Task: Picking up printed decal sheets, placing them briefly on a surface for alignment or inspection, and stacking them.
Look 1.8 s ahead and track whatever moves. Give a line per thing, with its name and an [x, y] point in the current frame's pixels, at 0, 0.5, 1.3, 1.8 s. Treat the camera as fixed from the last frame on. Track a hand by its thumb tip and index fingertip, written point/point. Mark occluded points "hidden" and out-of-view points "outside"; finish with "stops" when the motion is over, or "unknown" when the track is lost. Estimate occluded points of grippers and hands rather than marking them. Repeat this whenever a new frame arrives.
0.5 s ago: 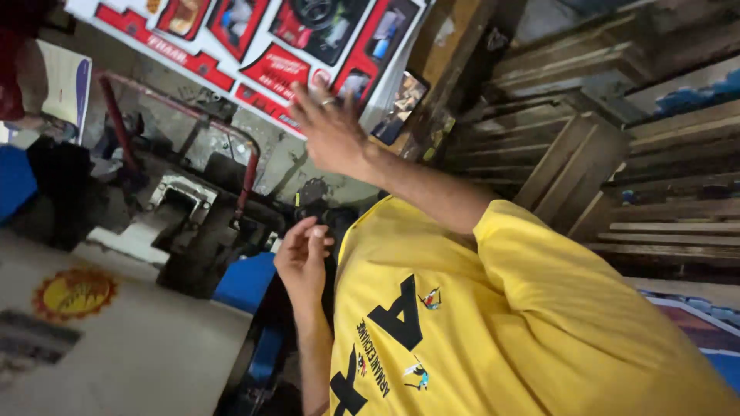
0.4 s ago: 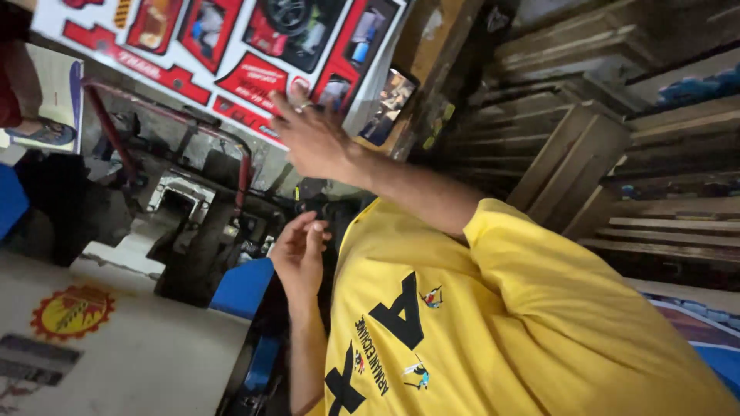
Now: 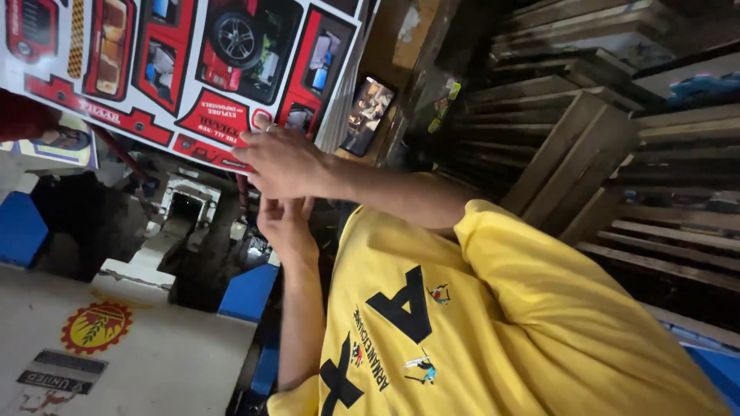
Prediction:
red and white printed car decal sheet: [185, 60] [185, 118] [73, 256] hidden
left hand: [289, 186]/[280, 172] [216, 253]/[204, 228] [156, 289]/[172, 292] [219, 339]/[215, 324]
right hand: [259, 179]/[248, 153] [309, 103]/[288, 64] [165, 255]/[127, 251] [320, 176]/[303, 128]

